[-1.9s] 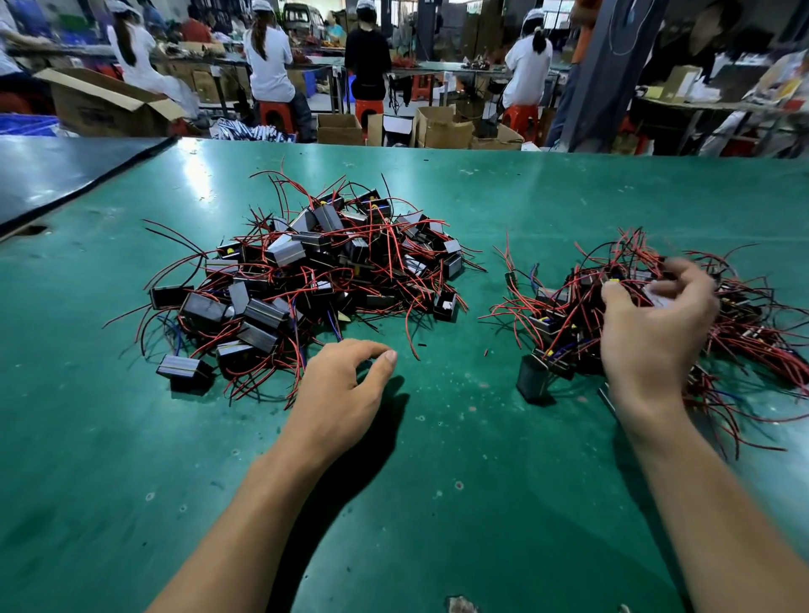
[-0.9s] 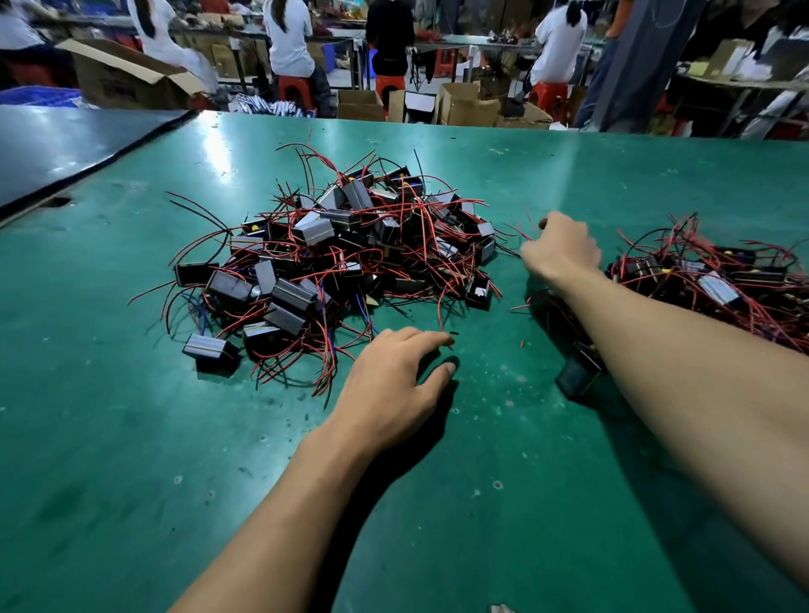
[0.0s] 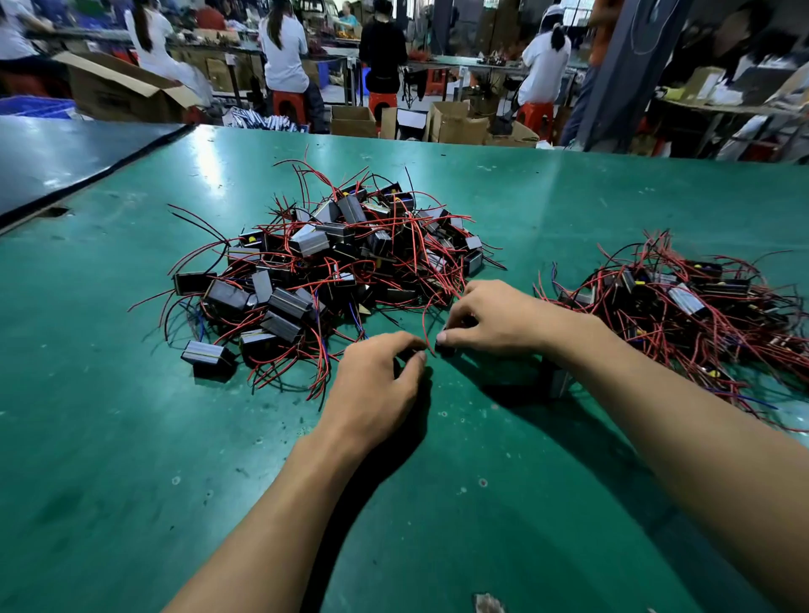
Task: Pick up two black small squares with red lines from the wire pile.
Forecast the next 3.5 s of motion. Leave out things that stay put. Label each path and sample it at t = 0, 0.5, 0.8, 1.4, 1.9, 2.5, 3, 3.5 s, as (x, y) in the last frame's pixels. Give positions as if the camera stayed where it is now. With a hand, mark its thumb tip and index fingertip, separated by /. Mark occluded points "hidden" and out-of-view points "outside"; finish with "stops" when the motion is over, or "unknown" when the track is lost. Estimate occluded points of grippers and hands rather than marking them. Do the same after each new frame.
small black box module with red wires: (454, 344) (437, 394) (431, 393) (443, 373) (437, 351) (438, 336) (444, 334) (446, 334)
left hand: (421, 352)/(425, 346) (426, 368)/(435, 360) (457, 407)/(450, 385) (459, 391)/(447, 362) (451, 372)/(450, 344) (442, 360)/(445, 324) (454, 359)/(448, 323) (463, 355)/(446, 325)
right hand: (434, 338)/(445, 339) (444, 352)/(439, 357) (467, 330)/(469, 304) (462, 347)/(472, 324) (452, 356)/(469, 332) (453, 341)/(458, 324) (459, 329)/(471, 320) (467, 322)/(473, 325)

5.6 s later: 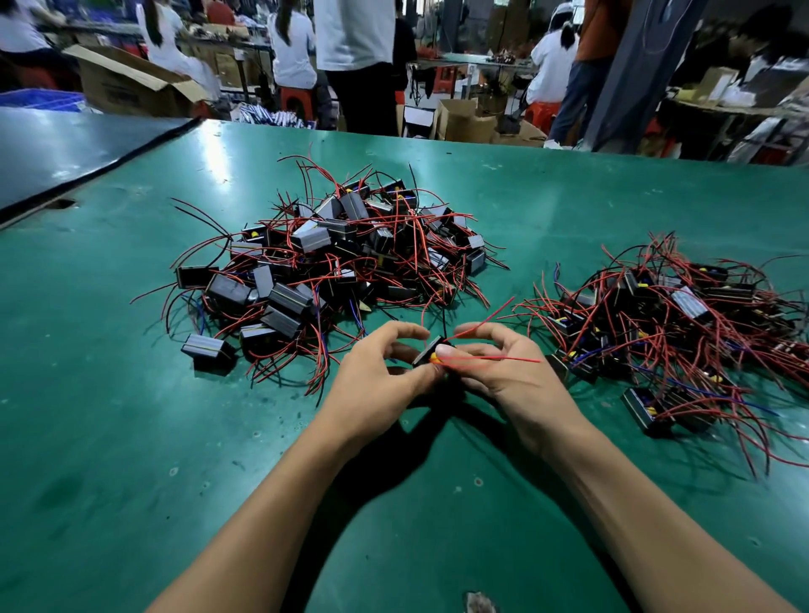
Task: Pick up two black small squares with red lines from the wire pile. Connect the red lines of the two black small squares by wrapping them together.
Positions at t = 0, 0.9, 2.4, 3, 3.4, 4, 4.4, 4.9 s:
small black box module with red wires: (432, 354) (385, 340) (408, 357) (433, 395) (421, 382) (398, 363) (415, 355) (432, 342)
small black box module with red wires: hidden (455, 320) (467, 402) (472, 385) (447, 378) (431, 361) (439, 370) (439, 370)
left hand: (439, 369)/(430, 337) (395, 321)/(398, 327) (397, 329)/(412, 327) (446, 369)/(452, 373) (425, 360)/(433, 365) (388, 327)/(410, 341) (401, 339)/(414, 324) (403, 311)/(428, 317)
right hand: (441, 359)/(449, 335) (465, 312)/(462, 317) (453, 380)/(450, 374) (468, 352)/(468, 355) (443, 384)/(450, 374) (421, 380)/(441, 379) (423, 356)/(425, 348) (440, 342)/(438, 337)

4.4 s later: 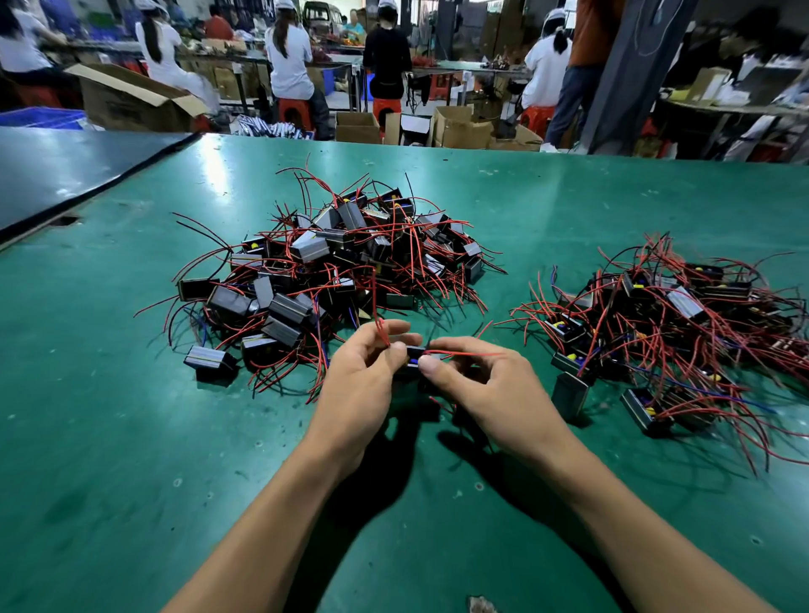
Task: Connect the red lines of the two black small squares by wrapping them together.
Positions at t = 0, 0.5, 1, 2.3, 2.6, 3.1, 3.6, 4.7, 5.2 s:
small black box module with red wires: (411, 360) (427, 347) (438, 335) (411, 390) (410, 401) (410, 401) (410, 401) hidden (413, 390)
small black box module with red wires: (430, 383) (430, 383) (430, 383) (442, 373) (441, 347) (421, 345) (408, 336) (446, 358) (478, 396)
left hand: (398, 345)/(411, 330) (399, 317)/(425, 323) (408, 321)/(420, 360) (416, 365)/(391, 375) (437, 346)/(423, 366) (422, 334)/(420, 326) (413, 333)/(413, 316) (465, 376)/(443, 315) (399, 344)/(402, 341)
right hand: (421, 362)/(422, 353) (436, 347)/(435, 342) (455, 332)/(444, 326) (461, 385)/(456, 379) (463, 359)/(456, 354) (453, 355)/(451, 351) (437, 351)/(436, 350) (448, 348)/(442, 339) (474, 370)/(472, 371)

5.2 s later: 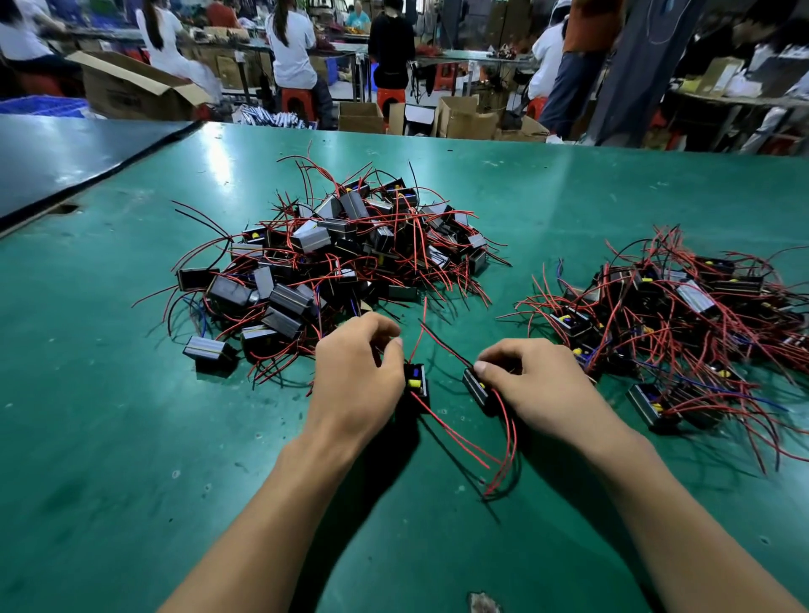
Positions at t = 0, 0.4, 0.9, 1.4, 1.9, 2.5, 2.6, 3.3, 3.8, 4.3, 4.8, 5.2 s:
small black box module with red wires: (415, 383) (417, 381) (412, 398) (402, 407) (401, 419) (398, 420) (398, 421) hidden hidden hidden hidden hidden
small black box module with red wires: (480, 389) (496, 394) (495, 395) (494, 396) (482, 402) (490, 411) (490, 411) (499, 414) (498, 414) (499, 417) stops
left hand: (401, 336)/(404, 333) (432, 365)/(417, 343) (420, 355)/(421, 335) (415, 353)/(432, 336) (428, 352)/(441, 336) (437, 343)/(439, 342) (438, 343)/(439, 344) (446, 355)/(450, 361) (439, 347)/(440, 358) (441, 355)/(440, 362) stops
right hand: (477, 363)/(474, 364) (495, 364)/(477, 353) (453, 363)/(446, 363) (478, 331)/(470, 334) (451, 353)/(446, 362) (450, 355)/(445, 367) (451, 355)/(446, 369) (451, 343)/(454, 355) (451, 353)/(454, 357) (448, 350)/(446, 351) (450, 360)/(440, 346) (451, 355)/(454, 365)

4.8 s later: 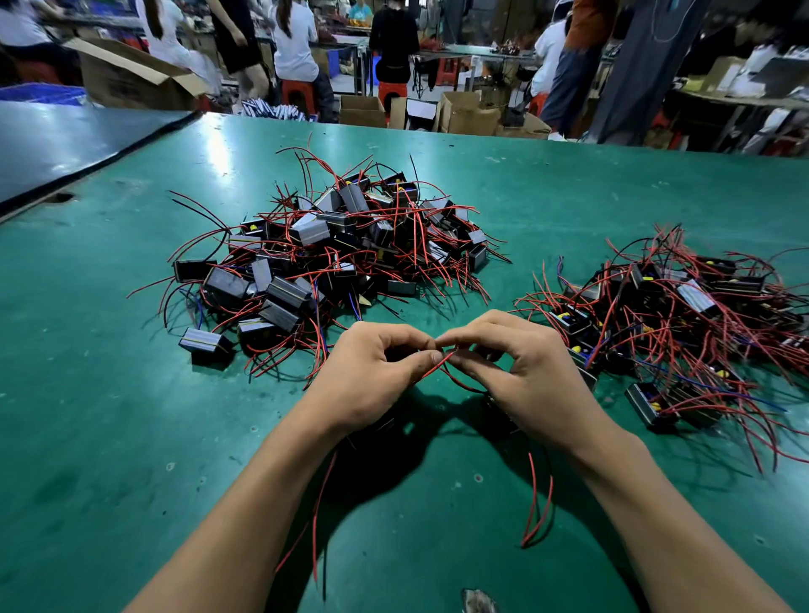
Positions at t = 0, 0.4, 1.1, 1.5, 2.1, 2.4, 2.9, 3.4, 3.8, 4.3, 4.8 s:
small black box module with red wires: (498, 417) (501, 418) hidden hidden (498, 412) (497, 413) (508, 411) (506, 419) (502, 410) (496, 400) (496, 402)
left hand: (439, 352)/(441, 360) (442, 354)/(441, 359) (433, 355)/(439, 363) (435, 358)/(435, 370) (434, 351)/(438, 356) (435, 359)/(438, 363) (447, 352)/(452, 347) (415, 362)/(437, 353) (449, 388)/(443, 353) (426, 335)/(435, 323) (435, 339)/(449, 334)
right hand: (448, 355)/(438, 341) (449, 351)/(452, 360) (451, 359)/(427, 335) (446, 357)/(440, 348) (444, 354)/(444, 350) (443, 355)/(439, 346) (453, 342)/(456, 361) (459, 378)/(464, 369) (438, 375)/(441, 374) (466, 335)/(459, 335) (449, 346)/(448, 345)

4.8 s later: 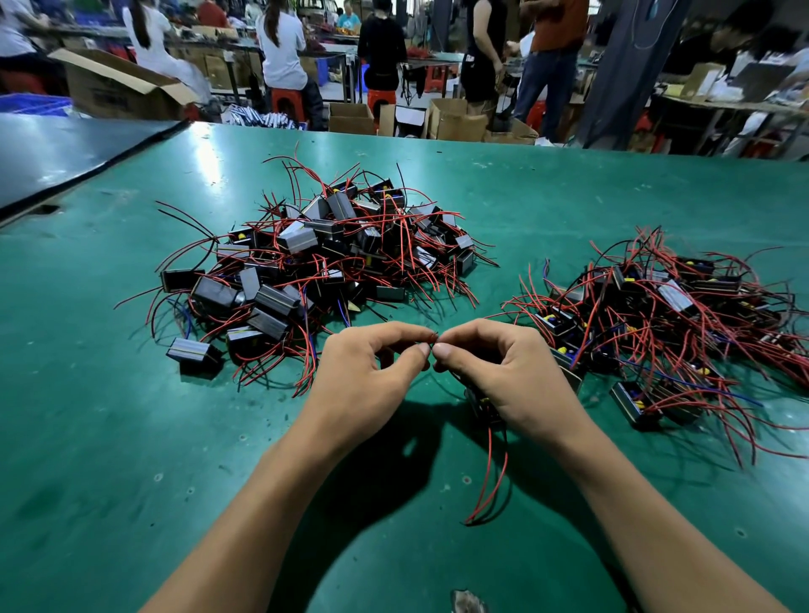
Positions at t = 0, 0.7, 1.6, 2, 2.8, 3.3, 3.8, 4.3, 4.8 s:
left hand: (421, 344)/(435, 338) (429, 344)/(434, 346) (426, 348)/(433, 346) (432, 351)/(433, 351) (426, 347)/(432, 341) (436, 353)/(440, 352) (427, 352)/(435, 347) (429, 351)/(431, 354) (415, 335)/(413, 317)
right hand: (435, 350)/(434, 349) (437, 351)/(437, 345) (437, 354)/(428, 334) (439, 348)/(441, 348) (440, 359)/(437, 347) (442, 351)/(446, 349) (439, 356)/(437, 342) (436, 348)/(436, 353) (470, 318)/(468, 327)

